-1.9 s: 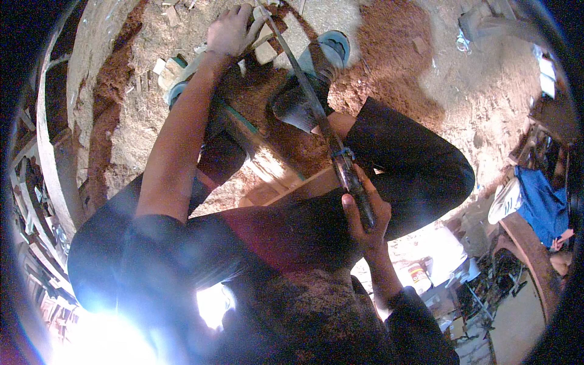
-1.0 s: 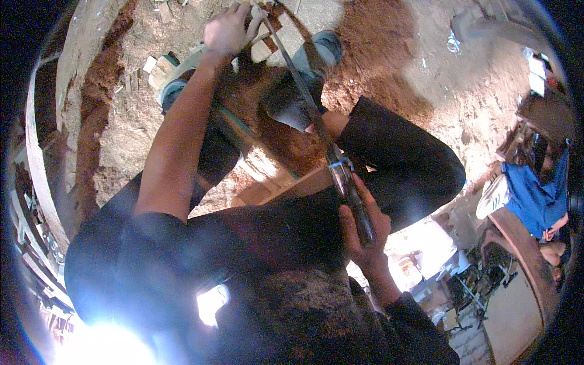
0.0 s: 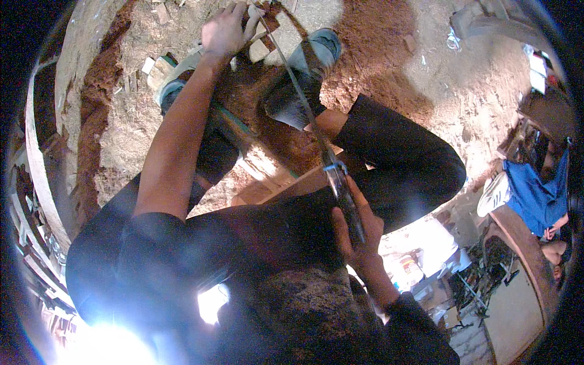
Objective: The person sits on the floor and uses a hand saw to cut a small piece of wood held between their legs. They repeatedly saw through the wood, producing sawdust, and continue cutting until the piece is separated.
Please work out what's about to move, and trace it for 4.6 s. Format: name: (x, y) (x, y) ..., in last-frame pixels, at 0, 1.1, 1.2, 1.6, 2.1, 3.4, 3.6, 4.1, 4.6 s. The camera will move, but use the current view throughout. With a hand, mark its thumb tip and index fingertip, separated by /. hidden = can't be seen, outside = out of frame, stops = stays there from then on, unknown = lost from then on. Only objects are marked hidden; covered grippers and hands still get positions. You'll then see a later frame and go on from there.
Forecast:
hand saw with blue-banded dark handle: (322, 143) (314, 133) (316, 137) (327, 146) (316, 135) (339, 152) (335, 141) (331, 143) (334, 153)
right hand: (332, 209)/(348, 177) (322, 200)/(339, 163) (327, 203)/(342, 169) (334, 204)/(348, 171) (329, 203)/(346, 164) (348, 226)/(369, 181) (347, 220)/(368, 172) (341, 210)/(357, 172) (344, 220)/(359, 184)

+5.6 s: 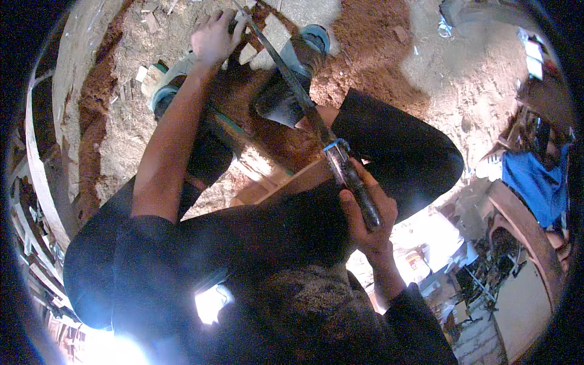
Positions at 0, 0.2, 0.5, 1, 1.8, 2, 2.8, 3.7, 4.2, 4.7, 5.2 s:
hand saw with blue-banded dark handle: (320, 126) (340, 121) (343, 88) (282, 42) (271, 50) (269, 47) (269, 43) (266, 36) (269, 50) (271, 54) (262, 35)
left hand: (239, 20)/(225, 20) (235, 20)/(224, 14) (236, 21)/(232, 9) (231, 16)/(218, 20) (226, 12)/(219, 26) (226, 12)/(219, 25) (233, 14)/(223, 26) (233, 15)/(222, 31) (235, 13)/(224, 29) stops
right hand: (338, 192)/(352, 160) (349, 194)/(368, 159) (352, 149)/(362, 124) (291, 86)/(303, 62) (281, 91)/(289, 66) (274, 81)/(286, 56) (279, 83)/(287, 59) (276, 80)/(285, 58) (280, 86)/(289, 63) (275, 90)/(284, 66) (272, 78)/(281, 57)

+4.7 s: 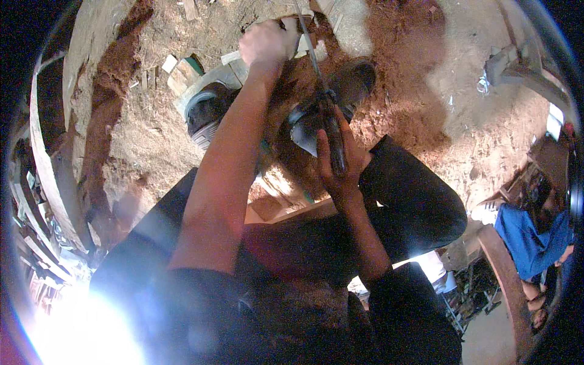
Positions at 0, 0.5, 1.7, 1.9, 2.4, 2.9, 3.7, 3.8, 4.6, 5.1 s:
hand saw with blue-banded dark handle: (323, 88) (317, 63) (321, 66) (322, 83) (321, 87) (313, 94) (305, 115) (306, 111) (311, 110) (305, 87)
pale wooden workpiece: (287, 35) (287, 37) (290, 34) (288, 36) (284, 33) (266, 34) (257, 42) (264, 41) (268, 39) (268, 36)
left hand: (291, 19)/(270, 33) (290, 20)/(271, 33) (290, 19)/(272, 33) (290, 19)/(271, 32) (282, 16)/(265, 31) (272, 17)/(257, 23) (255, 24)/(241, 39) (260, 25)/(246, 39) (261, 24)/(251, 36) (264, 21)/(250, 33)
right hand: (319, 127)/(333, 104) (319, 114)/(332, 92) (322, 114)/(333, 91) (321, 124)/(333, 102) (318, 128)/(334, 105) (312, 140)/(329, 114) (310, 162)/(323, 134) (310, 157)/(323, 131) (314, 158)/(326, 131) (306, 132)/(319, 105)

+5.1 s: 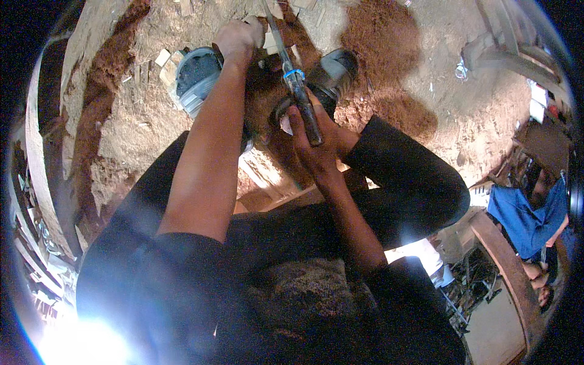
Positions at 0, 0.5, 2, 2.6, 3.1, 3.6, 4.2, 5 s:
hand saw with blue-banded dark handle: (291, 71) (292, 84) (292, 74) (293, 90) (298, 97) (285, 54) (294, 99) (294, 94)
right hand: (293, 113)/(305, 89) (295, 127)/(305, 104) (296, 116)/(308, 90) (295, 119)/(303, 95) (298, 128)/(308, 105) (288, 105)/(297, 80) (292, 131)/(301, 109) (291, 126)/(301, 102)

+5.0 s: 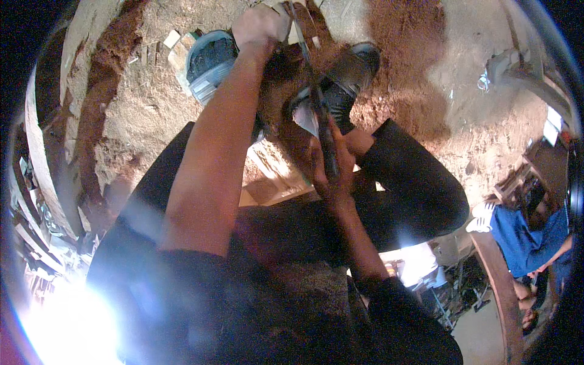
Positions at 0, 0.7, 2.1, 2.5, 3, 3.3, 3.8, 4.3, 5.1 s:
hand saw with blue-banded dark handle: (317, 92) (320, 83) (312, 47) (304, 46) (308, 34) (310, 50) (305, 48) (313, 95) (318, 100)
right hand: (309, 127)/(323, 101) (323, 121)/(332, 99) (316, 86)/(322, 65) (311, 86)/(319, 68) (311, 83)/(318, 64) (315, 93)/(320, 74) (303, 101)/(317, 76) (311, 126)/(326, 106) (318, 134)/(329, 114)

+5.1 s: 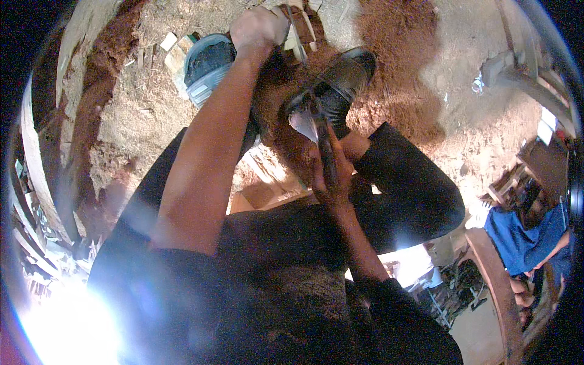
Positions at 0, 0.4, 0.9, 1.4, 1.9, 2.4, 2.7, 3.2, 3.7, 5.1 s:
hand saw with blue-banded dark handle: (315, 102) (320, 92) (311, 89) (298, 61) (309, 102) (298, 63) (306, 92) (289, 40) (308, 97) (306, 47)
pale wooden workpiece: (278, 24) (284, 25) (279, 25) (273, 25) (263, 27) (259, 26) (256, 26) (250, 29) (258, 25) (280, 24)
right hand: (315, 136)/(325, 116) (312, 127)/(326, 103) (306, 128)/(321, 103) (298, 113)/(315, 84) (300, 148)/(322, 117) (292, 125)/(312, 92) (294, 144)/(319, 104) (291, 113)/(307, 73) (308, 139)/(323, 100) (303, 104)/(313, 73)

